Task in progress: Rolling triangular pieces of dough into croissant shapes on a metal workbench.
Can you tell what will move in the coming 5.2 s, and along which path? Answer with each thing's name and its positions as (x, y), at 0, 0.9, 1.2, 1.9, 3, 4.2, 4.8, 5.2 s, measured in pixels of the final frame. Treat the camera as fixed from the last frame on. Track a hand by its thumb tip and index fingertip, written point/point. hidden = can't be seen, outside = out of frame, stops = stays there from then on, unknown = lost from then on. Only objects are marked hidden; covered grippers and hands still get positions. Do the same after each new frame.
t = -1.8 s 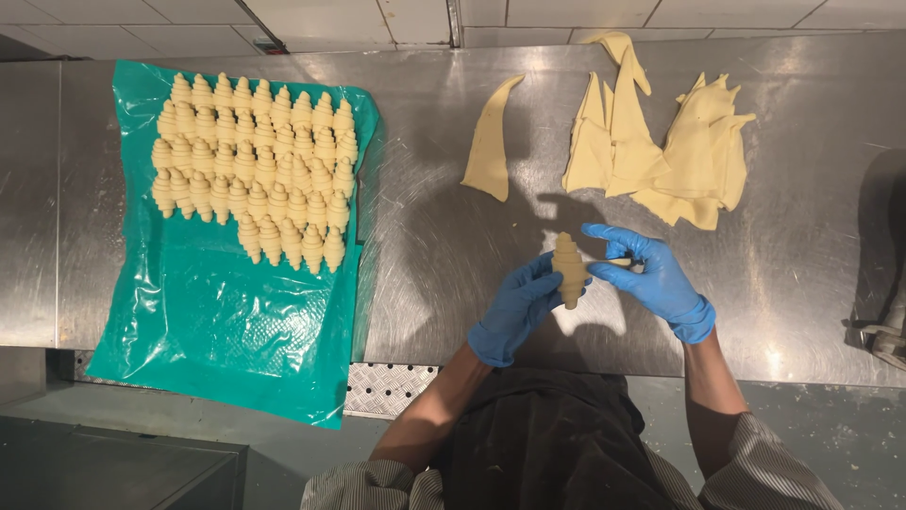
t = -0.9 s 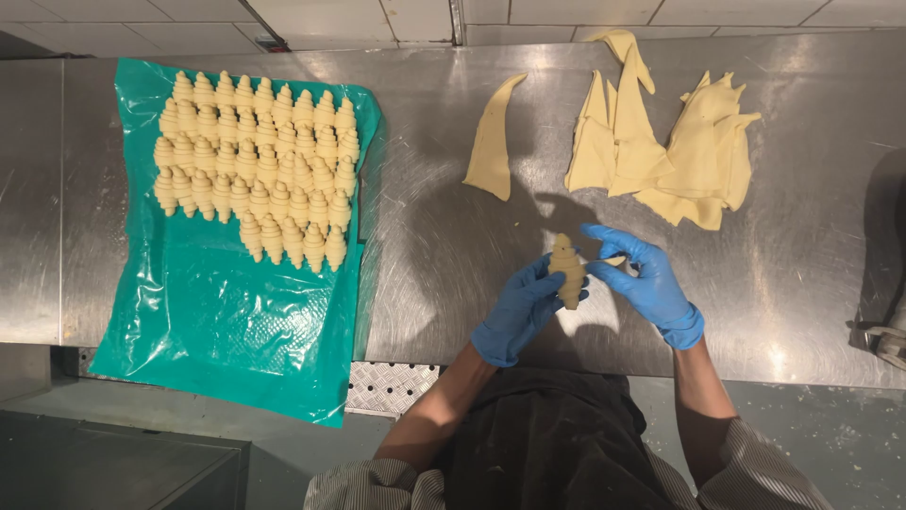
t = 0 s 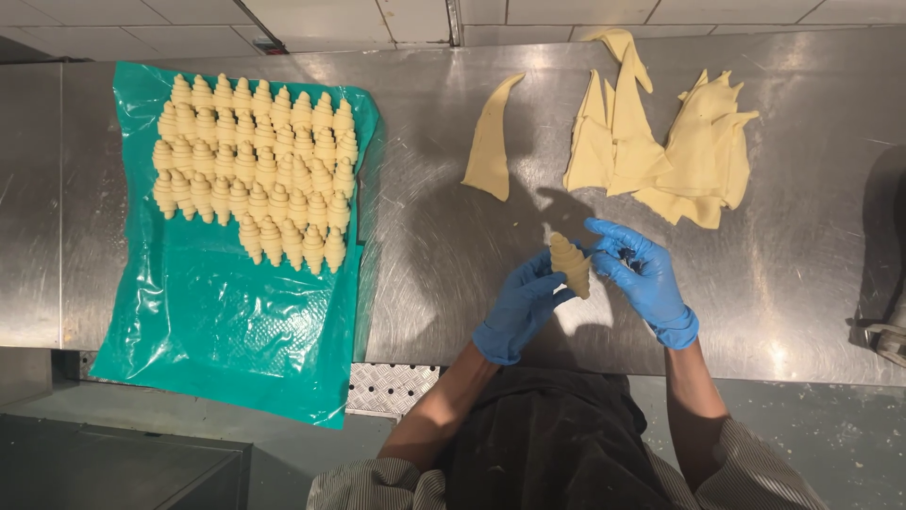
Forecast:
rolled croissant: (569, 264) (305, 268) (217, 248) (238, 233) stops
dough triangle / croissant: (634, 143) (634, 143) (634, 143) (634, 143) (634, 143) (630, 143) (671, 169) (655, 254)
left hand: (559, 274)/(571, 249) (325, 282)/(323, 270) (239, 251)/(225, 236) (257, 250)/(246, 232) (469, 295)/(470, 283) (494, 292)/(495, 280) (601, 269)/(583, 218) (634, 289)/(639, 269)
right hand: (597, 261)/(593, 225) (468, 252)/(463, 216) (476, 247)/(474, 217) (535, 255)/(538, 230) (636, 170)/(656, 156) (613, 97)/(625, 94) (674, 195)/(696, 156) (664, 227)/(682, 187)

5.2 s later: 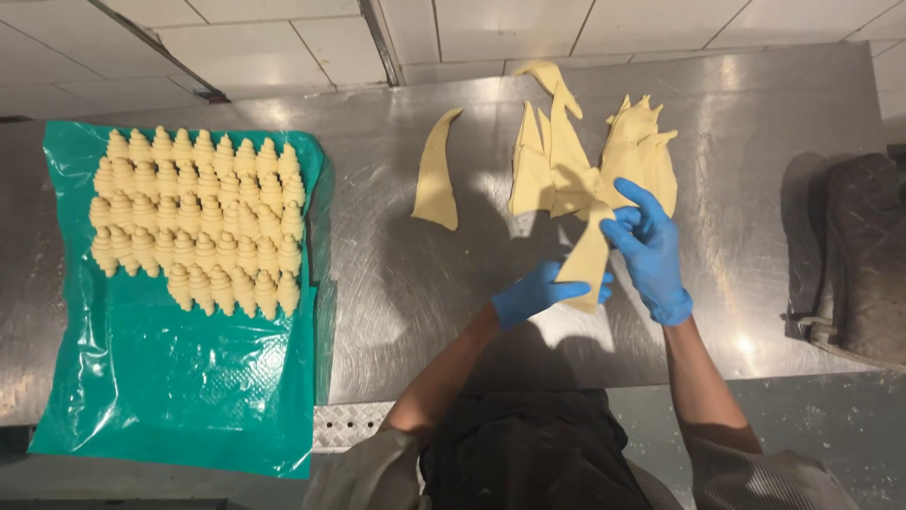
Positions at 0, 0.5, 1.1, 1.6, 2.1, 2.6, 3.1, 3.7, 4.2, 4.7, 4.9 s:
dough triangle / croissant: (589, 255) (514, 333) (484, 307) (474, 311) (473, 286) (471, 249) (471, 250) (492, 274) (473, 297) (448, 271) (485, 274)
left hand: (584, 290)/(589, 269) (515, 332)/(528, 319) (486, 343)/(492, 345) (468, 352)/(446, 363) (511, 380)/(499, 328) (515, 375)/(502, 322) (519, 373)/(502, 316) (505, 380)/(479, 324) (499, 390)/(477, 338) (491, 385)/(486, 350) (497, 384)/(497, 345)
right hand: (604, 226)/(617, 186) (527, 305)/(517, 286) (490, 265)/(480, 258) (487, 265)/(481, 257) (481, 247)/(473, 244) (481, 177)/(470, 181) (487, 148)/(478, 150) (511, 363)/(528, 324) (474, 375)/(480, 333) (474, 383)/(474, 354) (495, 384)/(504, 350)

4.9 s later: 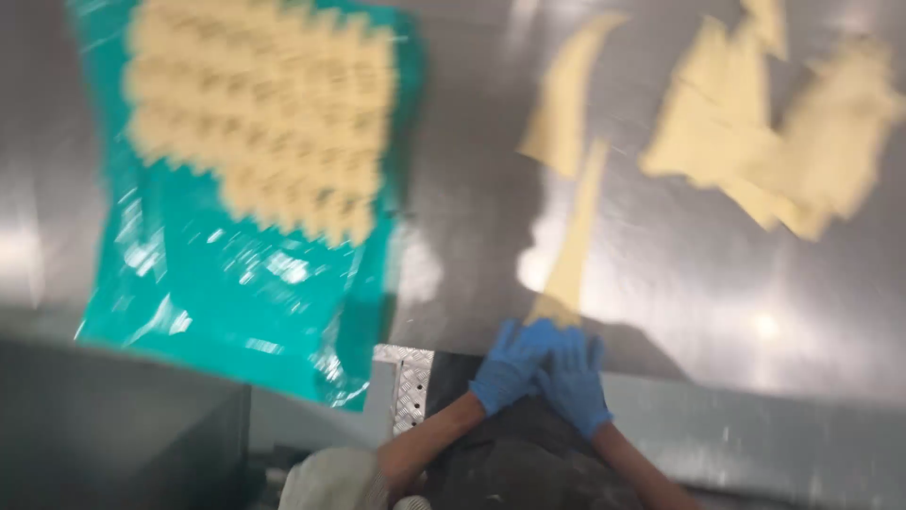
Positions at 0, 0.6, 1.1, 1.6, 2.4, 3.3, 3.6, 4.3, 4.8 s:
dough triangle / croissant: (571, 262) (576, 255) (581, 239) (579, 247) (578, 268) (620, 289) (628, 291) (638, 304) (633, 304)
left hand: (546, 374)/(556, 335) (562, 360)/(565, 307) (570, 346)/(571, 283) (566, 319)/(568, 266) (567, 292)/(586, 258) (603, 299)/(611, 275) (611, 298)/(618, 279) (622, 314)/(635, 291) (622, 314)/(635, 289)
right hand: (539, 371)/(557, 339) (554, 350)/(570, 314) (569, 325)/(577, 290) (571, 306)/(575, 283) (578, 302)/(601, 264) (630, 317)/(634, 254) (641, 322)/(650, 257) (656, 323)/(660, 266) (658, 322)/(659, 272)

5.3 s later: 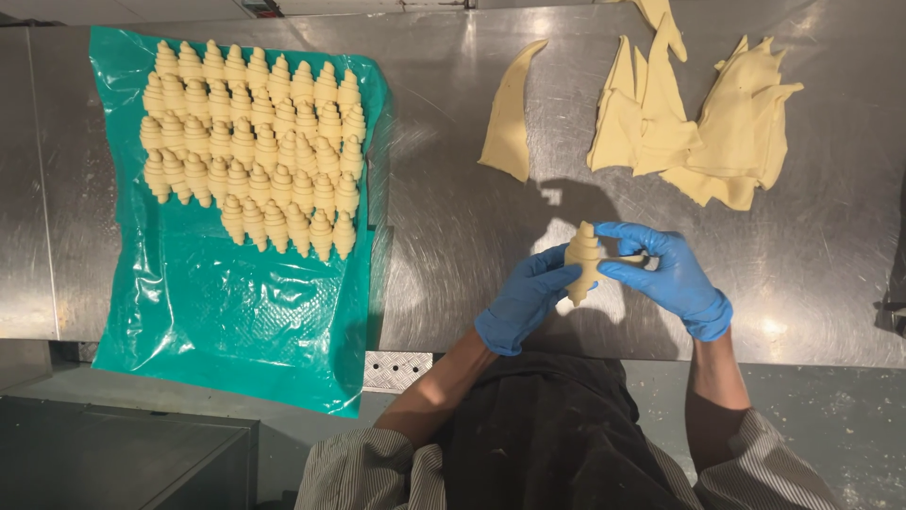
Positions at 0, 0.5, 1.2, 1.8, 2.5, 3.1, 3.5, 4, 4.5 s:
dough triangle / croissant: (582, 259) (586, 254) (584, 251) (527, 251) (210, 222) (223, 215) stops
dough triangle: (658, 16) (658, 16) (658, 16) (658, 16) (658, 16) (658, 16) (658, 16) outside outside
dough triangle: hidden hidden hidden hidden hidden hidden (648, 13) (625, 4) outside
left hand: (569, 268)/(582, 251) (569, 263)/(582, 244) (566, 260)/(581, 240) (506, 264)/(523, 242) (220, 232)/(196, 218) (238, 229)/(200, 213) (392, 270)/(382, 250) (456, 290)/(441, 273) (502, 258)/(495, 241)
right hand: (605, 273)/(600, 233) (608, 267)/(612, 215) (612, 255)/(613, 211) (537, 247)/(539, 194) (499, 240)/(502, 201) (619, 207)/(614, 214) (675, 33)/(692, 26) (623, 6)/(638, 16) outside

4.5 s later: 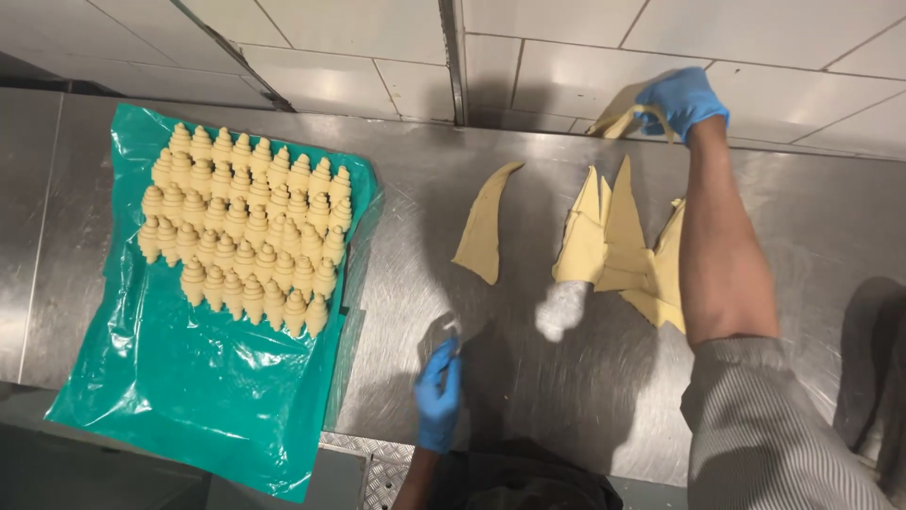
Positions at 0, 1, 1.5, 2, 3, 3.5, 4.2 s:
dough triangle: (634, 119) (548, 368) (547, 399) (531, 419) (496, 396) (517, 386) (500, 376)
dough triangle: (640, 116) (569, 353) (562, 378) (549, 407) (817, 259) (681, 272) (681, 272)
left hand: (459, 362)/(454, 342) (520, 344)/(528, 346) (558, 426)/(550, 389) (536, 412)/(522, 411) (484, 381)/(492, 361) (484, 386)/(506, 367) (480, 445)/(470, 412)
right hand: (639, 99)/(640, 105) (620, 348)/(607, 323) (548, 406)/(561, 382) (559, 405)/(547, 394) (891, 276)/(877, 265) (567, 368)/(525, 355) (505, 342)/(498, 337)

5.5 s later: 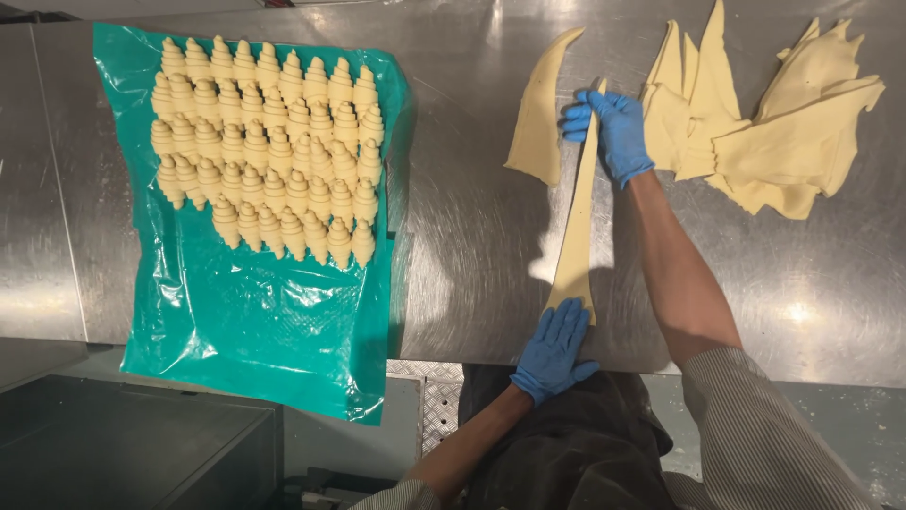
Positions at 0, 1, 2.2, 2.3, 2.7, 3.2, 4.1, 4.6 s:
dough triangle: (576, 241) (573, 254) (571, 257) (570, 253) (561, 257) (565, 264) stops
left hand: (598, 365)/(582, 310) (577, 364)/(548, 306) (573, 364)/(563, 312) (561, 338)/(562, 305) (547, 320)/(551, 302) (541, 338)/(557, 314) (562, 351)/(565, 314) (570, 365)/(564, 318)
right hand: (592, 93)/(576, 98) (572, 342)/(596, 304) (572, 346)/(582, 315) (579, 327)/(588, 299) (577, 314)/(577, 306) (574, 341)/(575, 326) (561, 349)/(573, 318) (561, 357)/(572, 323)

